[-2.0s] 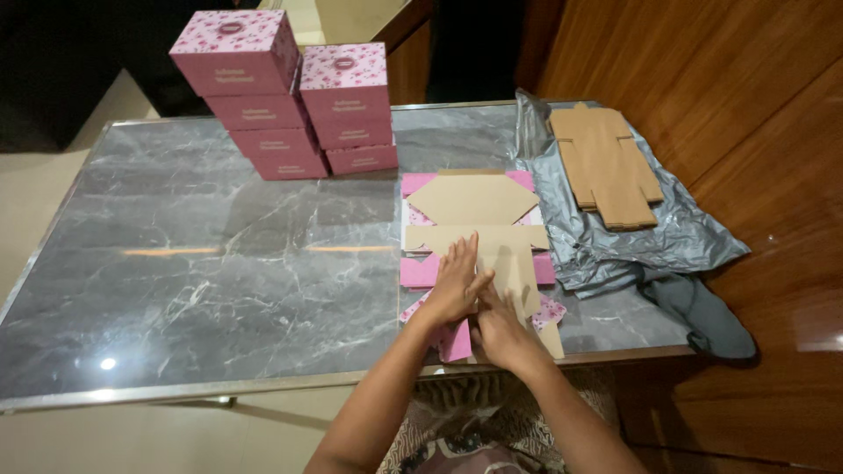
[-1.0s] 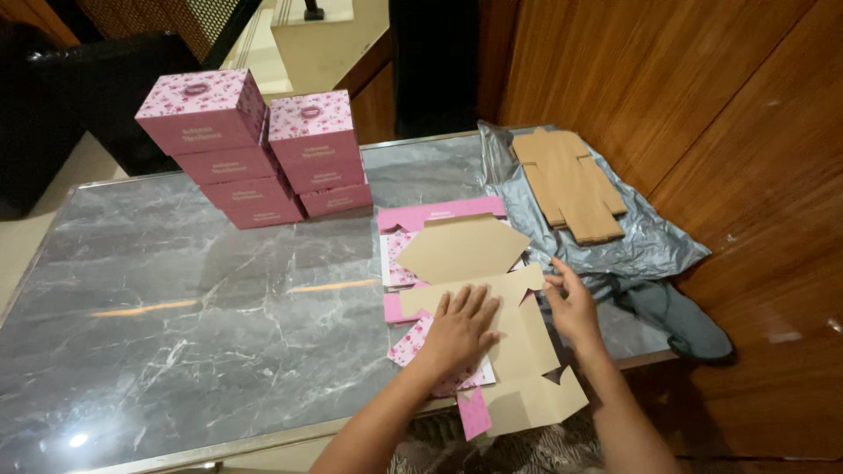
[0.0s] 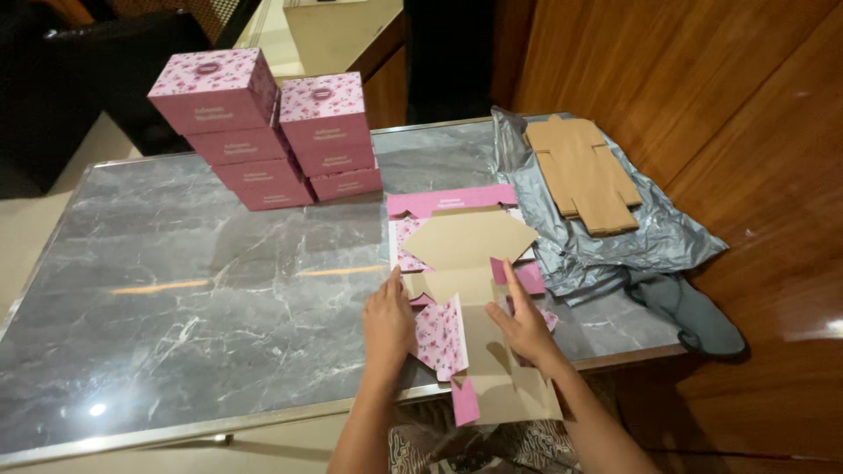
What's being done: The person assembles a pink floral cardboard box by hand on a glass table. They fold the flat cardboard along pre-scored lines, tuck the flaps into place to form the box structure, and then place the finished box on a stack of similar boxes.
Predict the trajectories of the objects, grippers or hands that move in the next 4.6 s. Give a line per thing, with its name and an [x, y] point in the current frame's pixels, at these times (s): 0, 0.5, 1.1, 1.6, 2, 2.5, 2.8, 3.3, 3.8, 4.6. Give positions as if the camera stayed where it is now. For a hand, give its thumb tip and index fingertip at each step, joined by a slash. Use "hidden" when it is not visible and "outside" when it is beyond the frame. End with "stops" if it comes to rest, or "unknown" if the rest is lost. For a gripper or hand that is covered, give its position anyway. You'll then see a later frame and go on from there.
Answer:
left hand: [403, 294]/[395, 269] [394, 289]/[379, 267] [426, 287]/[406, 257] [387, 254]/[376, 244] [398, 246]/[384, 238] [431, 246]/[417, 220] [433, 251]/[420, 224] [432, 253]/[418, 224] [445, 251]/[418, 215] [479, 269]/[465, 222]
right hand: [485, 308]/[505, 263] [465, 333]/[463, 295] [457, 337]/[454, 300] [511, 291]/[512, 266] [520, 254]/[542, 229] [513, 254]/[542, 225] [516, 239]/[518, 230] [496, 249]/[504, 218] [465, 271]/[482, 233] [485, 254]/[483, 226]

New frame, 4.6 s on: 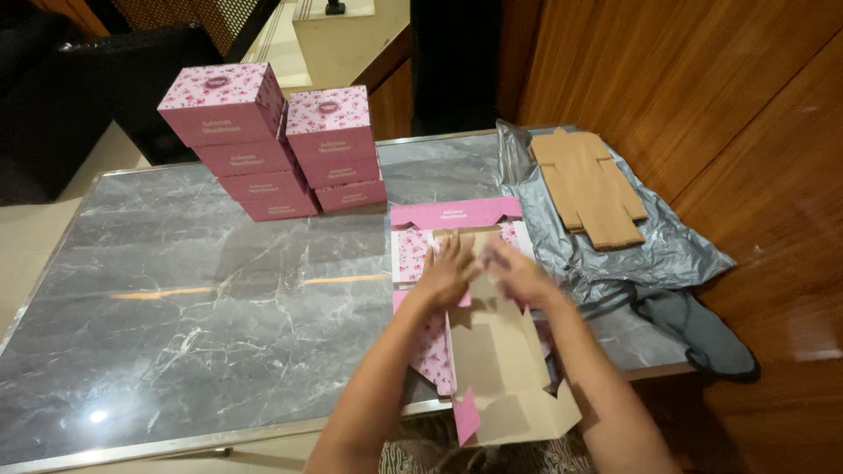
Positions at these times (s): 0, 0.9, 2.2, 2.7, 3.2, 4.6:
pink floral cardboard box: [490, 332] [468, 295] [456, 306] [450, 312] [448, 312] [449, 319]
left hand: [484, 282]/[470, 234] [402, 282]/[395, 286] [501, 333]/[496, 333] [499, 350]/[506, 334] [505, 356]/[510, 347] [475, 371]/[500, 362]
right hand: [490, 267]/[489, 239] [582, 367]/[590, 338] [547, 341]/[553, 336] [537, 350]/[543, 347] [533, 347]/[537, 338] [536, 320]/[541, 295]

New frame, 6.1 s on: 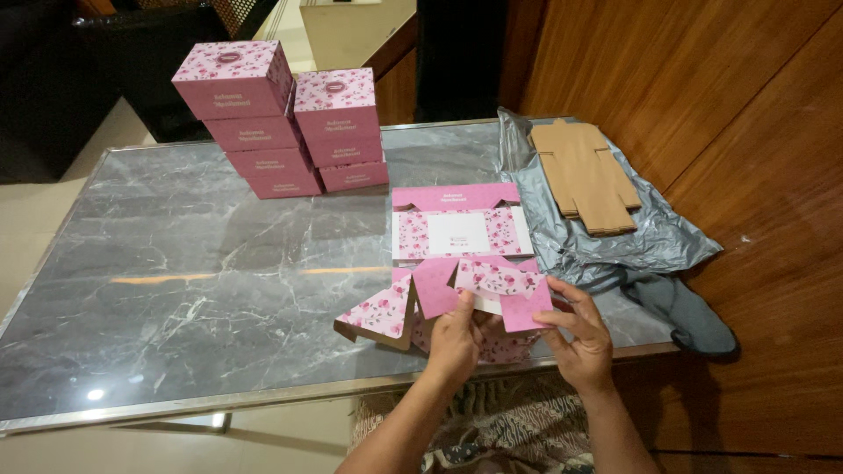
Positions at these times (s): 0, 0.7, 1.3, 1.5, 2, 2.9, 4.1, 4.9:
pink floral cardboard box: [450, 298] [454, 301] [499, 273] [496, 271] [490, 264] [474, 267] [484, 290] [494, 274]
left hand: [467, 293]/[491, 313] [509, 314]/[522, 314] [462, 316]/[478, 304] [466, 321]/[469, 303] [455, 318]/[462, 314] [461, 327]/[463, 318] [484, 305]/[494, 305] [474, 300]/[498, 289]
right hand: [537, 324]/[537, 315] [515, 326]/[512, 309] [523, 311]/[542, 277] [534, 312]/[546, 289] [512, 315]/[514, 310] [488, 323]/[486, 314] [564, 328]/[543, 293] [526, 309]/[528, 296]

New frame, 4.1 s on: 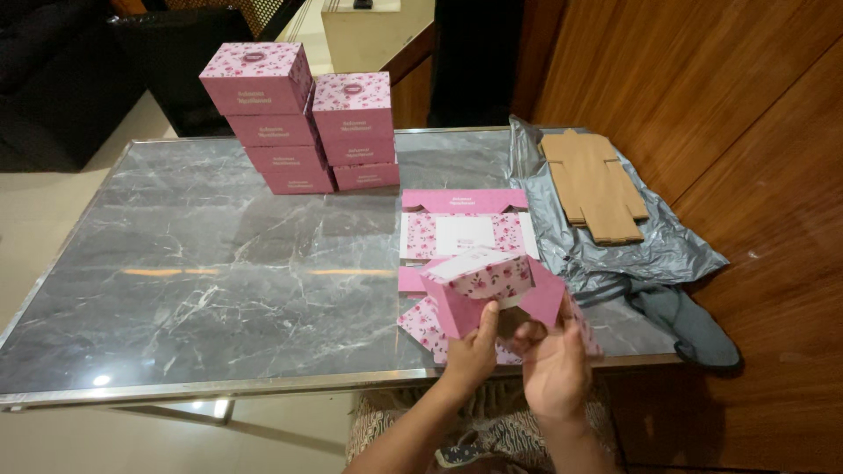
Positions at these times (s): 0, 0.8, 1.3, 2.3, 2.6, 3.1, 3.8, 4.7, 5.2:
pink floral cardboard box: [494, 292] [505, 278] [506, 282] [512, 298] [516, 301] [556, 293] [494, 322] [487, 312] [485, 312]
left hand: [494, 307]/[503, 308] [483, 302]/[508, 293] [475, 297]/[503, 297] [485, 302]/[517, 318] [487, 307]/[518, 304] [531, 380]/[526, 334] [465, 345]/[441, 279] [456, 316]/[429, 282] [446, 305]/[442, 290]
right hand: [574, 333]/[553, 298] [535, 314]/[537, 301] [533, 318]/[537, 304] [530, 325]/[537, 304] [529, 321]/[528, 302] [520, 308]/[533, 291] [521, 342]/[519, 335] [532, 313]/[541, 289] [526, 309]/[532, 286]

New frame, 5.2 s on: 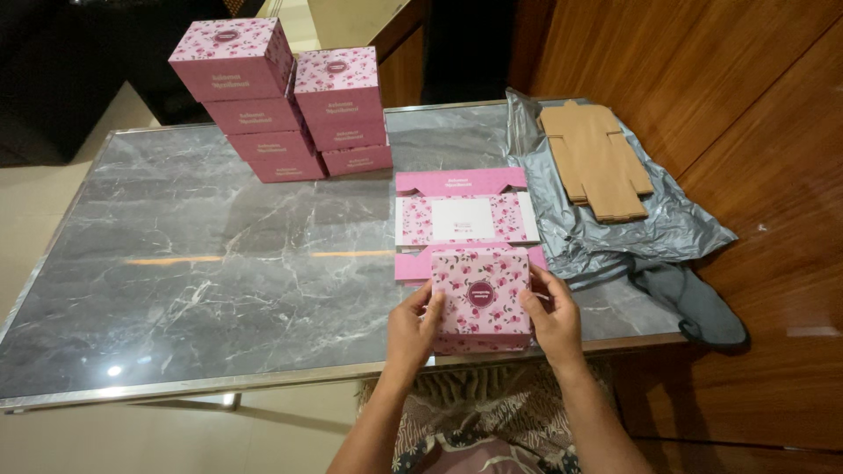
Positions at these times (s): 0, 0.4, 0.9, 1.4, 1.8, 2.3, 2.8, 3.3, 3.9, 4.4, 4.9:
pink floral cardboard box: [481, 298] [482, 295] [499, 312] [473, 303] [473, 288] [473, 291] [470, 288] [472, 284] [471, 284] [469, 290] [454, 300]
left hand: [441, 293]/[437, 277] [434, 288]/[435, 280] [453, 322]/[444, 277] [449, 342]/[409, 262] [429, 324]/[417, 249] [436, 299]/[422, 252] [436, 308]/[422, 249] [439, 302]/[423, 248] [447, 308]/[423, 247] [436, 304]/[423, 254] [418, 293]/[412, 259]
right hand: [523, 293]/[529, 269] [523, 292]/[528, 268] [543, 313]/[553, 284] [513, 354]/[538, 332] [513, 315]/[529, 288] [519, 311]/[520, 285] [515, 308]/[512, 278] [518, 304]/[513, 276] [520, 299]/[513, 275] [519, 311]/[511, 270] [503, 294]/[492, 276]

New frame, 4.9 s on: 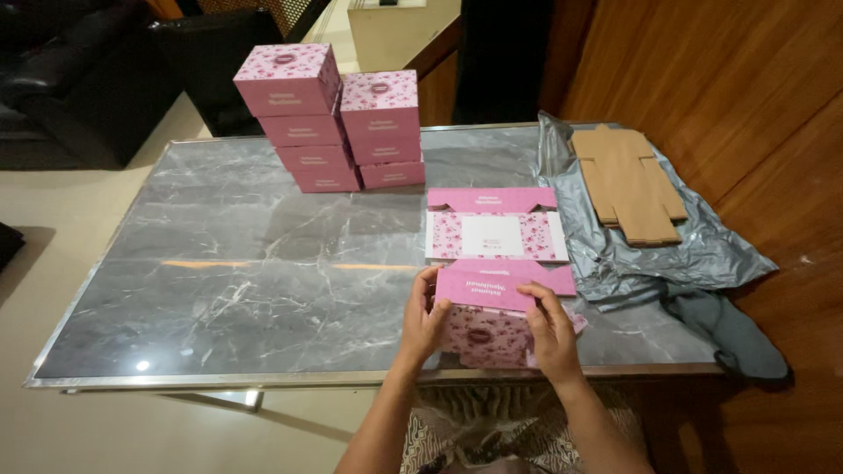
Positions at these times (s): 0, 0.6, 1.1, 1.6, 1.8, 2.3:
pink floral cardboard box: [485, 309] [441, 270] [438, 74] [385, 65] [372, 67] [372, 67]
left hand: [449, 300]/[443, 267] [387, 242]/[396, 228] [383, 175]/[375, 158] [373, 145]/[363, 131] [370, 134]/[361, 119] [426, 222]/[419, 204]
right hand: [533, 307]/[522, 290] [479, 290]/[492, 257] [479, 92]/[474, 92] [426, 60]/[424, 76] [421, 56]/[419, 75] [481, 189]/[478, 174]

